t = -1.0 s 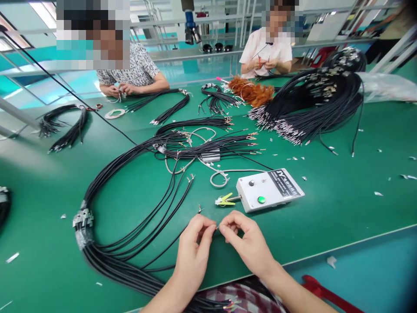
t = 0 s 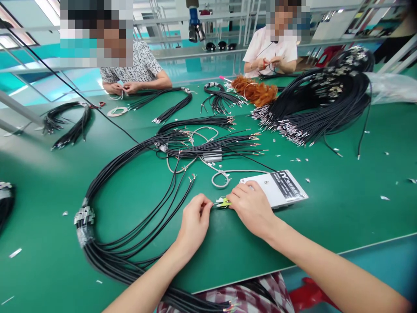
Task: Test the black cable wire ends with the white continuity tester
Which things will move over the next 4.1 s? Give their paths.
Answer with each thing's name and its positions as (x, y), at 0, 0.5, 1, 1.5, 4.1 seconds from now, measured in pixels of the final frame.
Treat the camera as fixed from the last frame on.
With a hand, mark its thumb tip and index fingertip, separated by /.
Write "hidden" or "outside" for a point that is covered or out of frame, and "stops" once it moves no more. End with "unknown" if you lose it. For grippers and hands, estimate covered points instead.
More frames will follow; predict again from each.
black cable with stripped end: (155, 258) (158, 254) (151, 259) (155, 238) hidden
left hand: (211, 202)/(211, 211) (213, 202)/(215, 210) (211, 203)/(213, 211) (201, 221)/(198, 206) (180, 271)/(183, 272)
right hand: (232, 198)/(231, 204) (230, 204)/(229, 198) (271, 216)/(268, 219) (260, 230)/(254, 229) (251, 238)/(241, 238)

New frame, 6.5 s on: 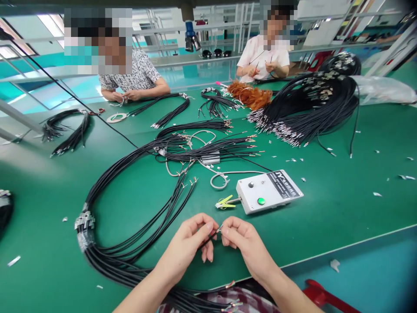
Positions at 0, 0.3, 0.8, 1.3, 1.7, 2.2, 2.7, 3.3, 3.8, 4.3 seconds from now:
black cable with stripped end: (147, 269) (146, 270) (150, 271) (155, 273) (159, 267) (160, 255) (161, 252) (163, 253) (145, 269) (152, 214)
left hand: (219, 223)/(216, 233) (220, 233)/(213, 244) (225, 233)/(221, 227) (216, 225)/(211, 232) (216, 222)/(216, 231) (212, 204)/(209, 211) (214, 202)/(213, 209) (212, 204)/(213, 210) (196, 224)/(199, 216) (150, 192)/(144, 184)
right hand: (220, 227)/(224, 238) (219, 228)/(223, 239) (217, 226)/(220, 237) (221, 227)/(222, 235) (220, 224)/(221, 226) (228, 200)/(230, 205) (228, 201)/(228, 205) (266, 215)/(263, 220) (255, 242)/(246, 244) (243, 243)/(236, 241)

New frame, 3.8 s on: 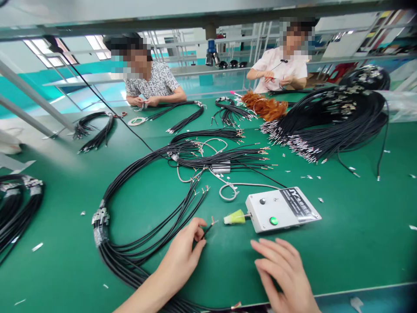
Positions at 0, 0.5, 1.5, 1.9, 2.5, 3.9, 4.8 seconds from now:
black cable with stripped end: (151, 274) (162, 217) hidden hidden hidden hidden hidden
black cable with stripped end: (199, 307) (199, 307) (163, 268) (163, 267) (158, 268) (165, 262) (168, 253)
left hand: (204, 235)/(207, 226) (162, 195)/(157, 187) (227, 257)/(226, 270) (228, 253)/(226, 263) (221, 245)/(226, 243) (223, 239)/(225, 253) (225, 216)/(223, 223)
right hand: (265, 264)/(255, 264) (251, 262)/(243, 259) (229, 266)/(229, 260) (231, 248)/(229, 249) (219, 245)/(222, 256) (232, 241)/(239, 248) (240, 215)/(239, 218)

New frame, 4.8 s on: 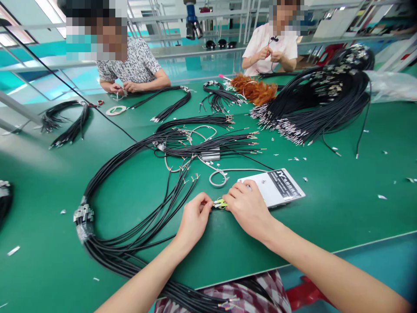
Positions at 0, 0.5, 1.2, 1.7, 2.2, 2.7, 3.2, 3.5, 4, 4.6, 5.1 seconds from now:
black cable with stripped end: (156, 243) (156, 243) (157, 243) (146, 258) (140, 259) (143, 258) (140, 262) (136, 262) (135, 260) (138, 253) (154, 178)
left hand: (214, 202)/(212, 209) (214, 202)/(213, 209) (214, 202)/(213, 209) (206, 206)/(203, 213) (207, 235)/(206, 249) (210, 235)/(206, 253) (202, 228)/(202, 237) (198, 222)/(201, 236) (203, 220)/(203, 234) (200, 235)/(202, 246) (157, 188)/(156, 184)
right hand: (230, 200)/(228, 203) (230, 199)/(229, 204) (265, 219)/(262, 220) (261, 219)/(257, 218) (225, 223)/(222, 234) (218, 222)/(219, 227) (230, 211)/(228, 217) (231, 218)/(227, 224) (223, 221)/(219, 223) (222, 219)/(222, 229) (236, 224)/(233, 225)

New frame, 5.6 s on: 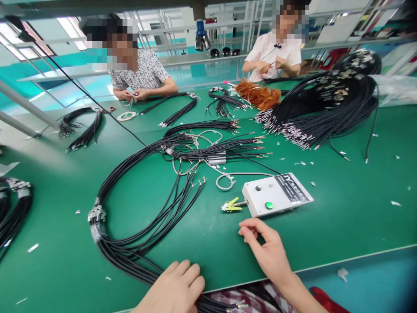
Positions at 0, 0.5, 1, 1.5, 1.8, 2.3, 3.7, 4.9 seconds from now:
black cable with stripped end: hidden (206, 265) (170, 270) (170, 269) (170, 269) (170, 269) (171, 270) (171, 250)
left hand: (191, 305)/(194, 299) (199, 273)/(192, 271) (231, 242)/(232, 253) (229, 242)/(229, 249) (229, 241)/(228, 249) (230, 238)/(224, 245) (223, 230)/(225, 241) (220, 206)/(221, 212)
right hand: (243, 228)/(240, 229) (241, 234)/(236, 236) (242, 229)/(237, 233) (234, 225)/(232, 228) (233, 233)/(232, 233) (229, 233)/(227, 235) (228, 232)/(234, 240) (246, 210)/(245, 200)

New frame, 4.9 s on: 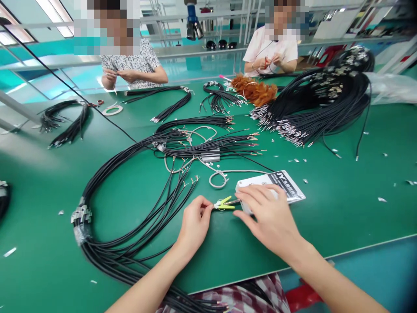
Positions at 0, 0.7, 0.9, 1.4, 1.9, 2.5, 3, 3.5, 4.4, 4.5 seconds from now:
black cable with stripped end: (156, 254) (134, 251) (141, 214) (153, 212) stops
black cable with stripped end: hidden hidden hidden (202, 240) (169, 248) (161, 256) (159, 257) (158, 256) (157, 265) (159, 263)
left hand: (212, 205)/(212, 212) (190, 199)/(187, 203) (138, 163)/(138, 166) (193, 230)/(199, 231) (225, 250)/(229, 265) (226, 242)/(220, 248) (227, 239)/(216, 245) (224, 238)/(213, 243) (213, 226)/(211, 230) (214, 226)/(213, 231)
right hand: (238, 209)/(236, 199) (266, 223)/(262, 221) (255, 237)/(247, 234) (252, 239)/(245, 234) (240, 235)/(234, 237) (234, 230)/(230, 228) (230, 232)/(227, 235) (219, 232)/(217, 234) (231, 228)/(225, 228) (227, 231)/(223, 222)

